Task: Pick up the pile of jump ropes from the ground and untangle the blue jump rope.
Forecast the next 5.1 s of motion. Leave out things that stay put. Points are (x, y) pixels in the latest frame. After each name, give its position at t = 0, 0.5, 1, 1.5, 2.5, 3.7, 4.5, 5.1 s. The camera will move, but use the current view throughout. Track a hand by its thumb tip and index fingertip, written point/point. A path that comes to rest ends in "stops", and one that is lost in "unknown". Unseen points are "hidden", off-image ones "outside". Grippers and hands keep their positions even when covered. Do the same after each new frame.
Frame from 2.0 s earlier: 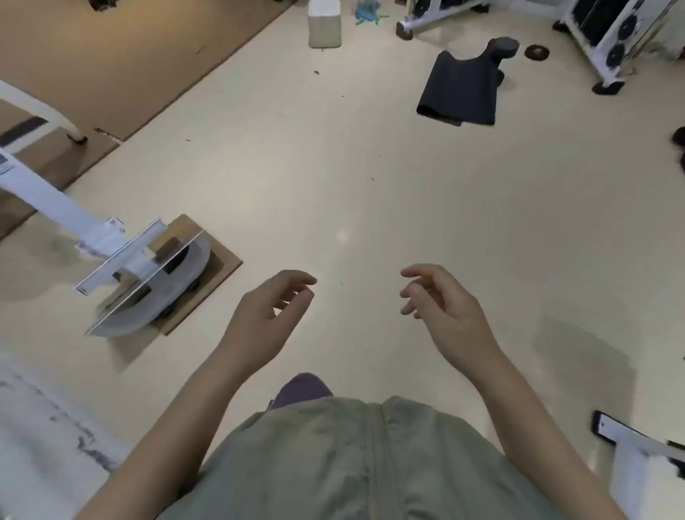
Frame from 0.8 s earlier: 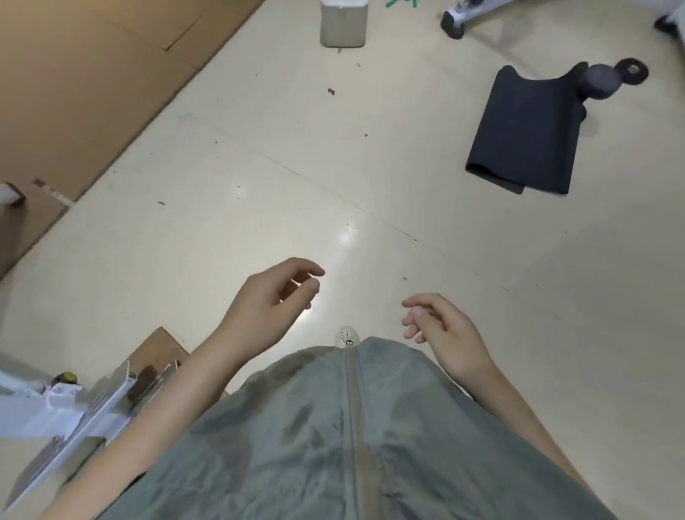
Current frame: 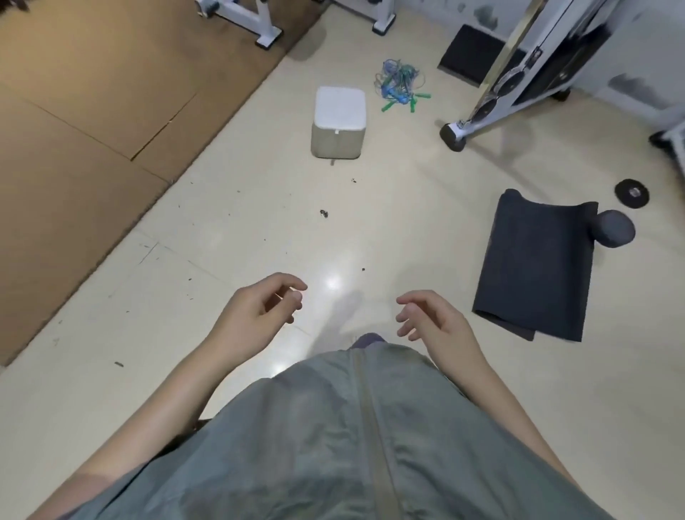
tangled bundle of jump ropes: (398, 83) (398, 83) (398, 83) (398, 83) (398, 83) (398, 83) (395, 82) (402, 1)
left hand: (296, 293)/(307, 292) (352, 44)/(364, 44) outside outside outside (405, 7)/(405, 9) (397, 61)/(395, 62) outside
right hand: (410, 308)/(398, 305) (436, 64)/(429, 60) outside outside outside (422, 19)/(421, 21) (402, 66)/(407, 69) outside

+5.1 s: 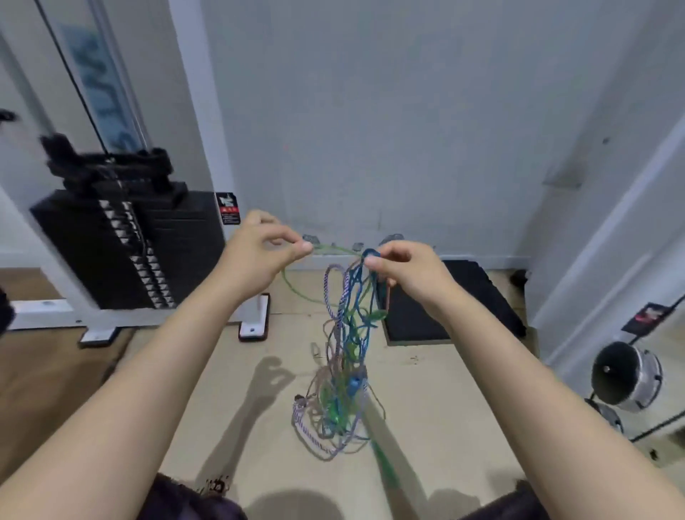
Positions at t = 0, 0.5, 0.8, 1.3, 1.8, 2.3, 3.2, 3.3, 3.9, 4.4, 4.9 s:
tangled bundle of jump ropes: (340, 375) (338, 397) (344, 404) (347, 405) (328, 401) (330, 418) (325, 400) (322, 401) (341, 411) (333, 408) (335, 412)
blue jump rope with green handles: (364, 295) (360, 297) (362, 319) (386, 279) (370, 271) (368, 343) (376, 304) (382, 332) (363, 336) (382, 333) (383, 359)
left hand: (309, 246)/(303, 248) (318, 299)/(310, 306) (317, 335)/(313, 330) (360, 336)/(357, 339) (337, 286)/(343, 297) (354, 329)/(360, 337) (341, 313)/(341, 315) (352, 323)/(350, 325) (351, 350)/(350, 336) (325, 326)/(324, 328) (327, 310)/(326, 317)
right hand: (364, 261)/(371, 266) (369, 282)/(370, 286) (365, 286)/(363, 298) (420, 242)/(404, 247) (391, 274)/(389, 282) (352, 338)/(358, 321) (381, 293)/(373, 315) (365, 309)/(364, 323) (363, 307)/(366, 314) (371, 323)/(379, 325) (359, 334)/(365, 334)

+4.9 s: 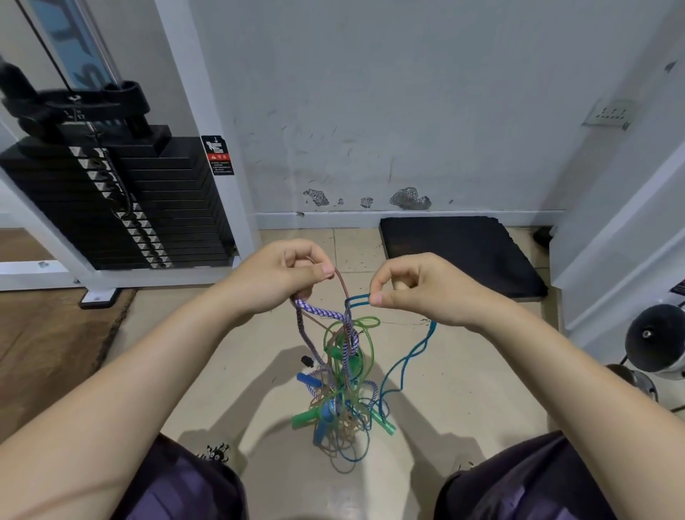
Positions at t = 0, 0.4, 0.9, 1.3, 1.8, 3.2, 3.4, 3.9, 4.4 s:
tangled bundle of jump ropes: (339, 386) (335, 385) (338, 396) (324, 396) (325, 404) (303, 414) stops
blue jump rope with green handles: (396, 327) (383, 310) (385, 294) (385, 343) (387, 306) (378, 263) (387, 256) (368, 268) (348, 305)
left hand: (329, 269)/(328, 278) (335, 289)/(323, 304) (355, 320)/(349, 328) (367, 319)/(362, 318) (335, 331)/(337, 317) (317, 236)/(315, 243) (335, 261)/(301, 271) (352, 279)/(348, 307) (356, 303)/(348, 325)
right hand: (368, 297)/(375, 298) (386, 266)/(388, 273) (403, 229)/(399, 232) (369, 301)/(368, 280) (397, 243)/(398, 255) (384, 297)/(387, 304) (379, 287)/(378, 303) (380, 268)/(406, 293) (357, 309)/(363, 297)

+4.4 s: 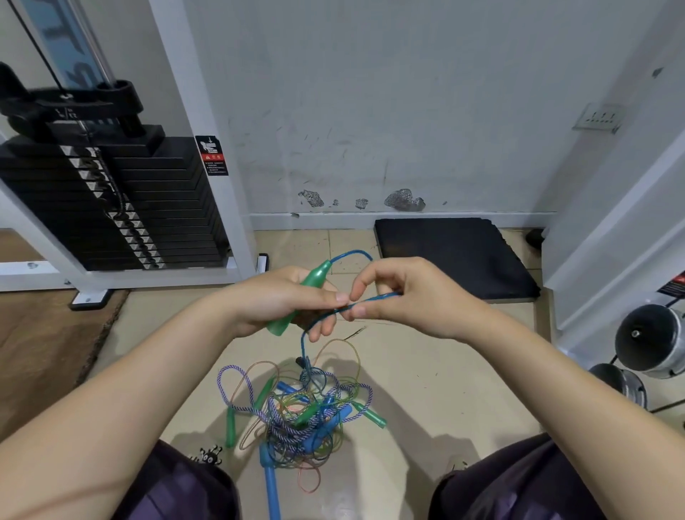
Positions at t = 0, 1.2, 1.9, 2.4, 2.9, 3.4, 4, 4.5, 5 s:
blue jump rope with green handles: (342, 306) (344, 282) (347, 306) (350, 308) (343, 306) (337, 305) (344, 311) (339, 317) (327, 315)
left hand: (351, 303)/(342, 325) (344, 290)/(332, 300) (341, 293)/(342, 300) (354, 295)/(352, 298) (343, 287)/(340, 291) (328, 291)/(328, 298) (330, 300)/(324, 306) (340, 289)/(336, 297) (315, 294)/(309, 308)
right hand: (352, 309)/(358, 297) (363, 307)/(363, 289) (366, 288)/(373, 290) (351, 313)/(359, 296) (356, 302)/(361, 278) (375, 291)/(379, 275) (358, 296)/(365, 274) (346, 312)/(355, 296) (367, 293)/(375, 276)

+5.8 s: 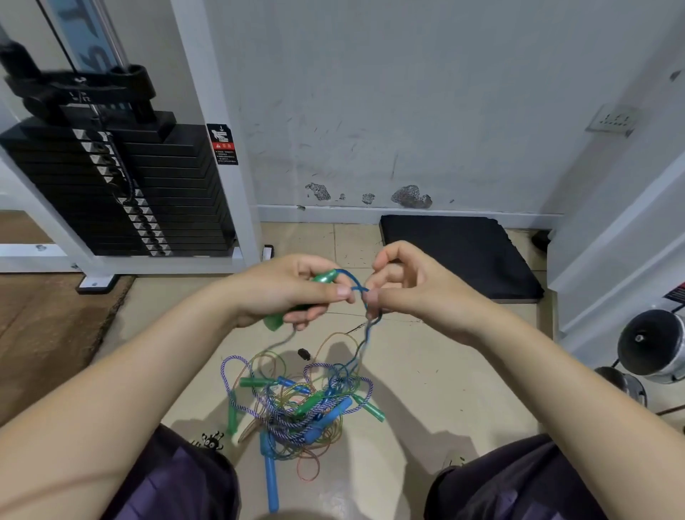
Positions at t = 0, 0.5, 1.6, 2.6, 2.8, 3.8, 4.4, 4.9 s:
blue jump rope with green handles: (355, 311) (348, 303) (360, 314) (354, 316) (351, 311) (360, 316) (352, 292) (338, 307)
left hand: (352, 295)/(350, 302) (318, 288)/(323, 293) (354, 296)/(354, 306) (350, 299)/(354, 305) (335, 294)/(337, 305) (351, 288)/(357, 301) (337, 230)/(346, 244) (331, 242)/(341, 257)
right hand: (364, 303)/(374, 272) (385, 261)/(388, 260) (359, 302)/(365, 290) (371, 275)/(374, 272) (383, 258)/(389, 250) (367, 277)/(373, 270) (354, 286)/(380, 246) (343, 297)/(335, 295)

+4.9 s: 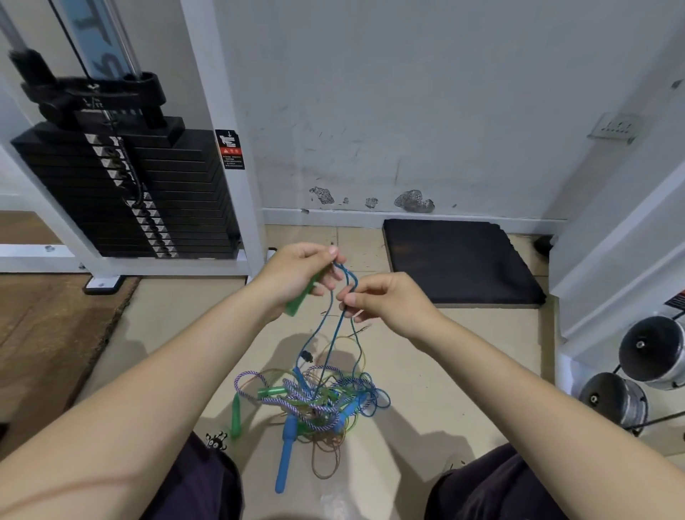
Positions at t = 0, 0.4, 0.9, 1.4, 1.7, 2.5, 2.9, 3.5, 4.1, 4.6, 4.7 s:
tangled bundle of jump ropes: (316, 404) (342, 392) (342, 384) (348, 378) (348, 368) (371, 347) (364, 351) (371, 346) (355, 350) (353, 339) (354, 341)
blue jump rope with green handles: (342, 311) (365, 295) (358, 297) (362, 290) (359, 291) (378, 274) (382, 280) (378, 273) (383, 273) (386, 265) (385, 264)
left hand: (337, 247)/(346, 262) (369, 300)/(369, 298) (360, 252)/(363, 261) (361, 300)/(363, 297) (362, 267)/(361, 268) (361, 308)/(359, 292) (370, 309)/(365, 298) (376, 295)/(375, 278) (362, 285)/(355, 288) (360, 287)/(354, 281) (373, 296)/(369, 278)
right hand: (347, 300)/(340, 299) (377, 238)/(370, 239) (361, 304)/(357, 295) (383, 234)/(376, 234) (366, 304)/(362, 295) (385, 250)/(384, 261) (385, 259)/(390, 273) (386, 243)/(382, 255) (385, 250)/(386, 262) (401, 238)/(397, 250) (398, 238)/(392, 249)

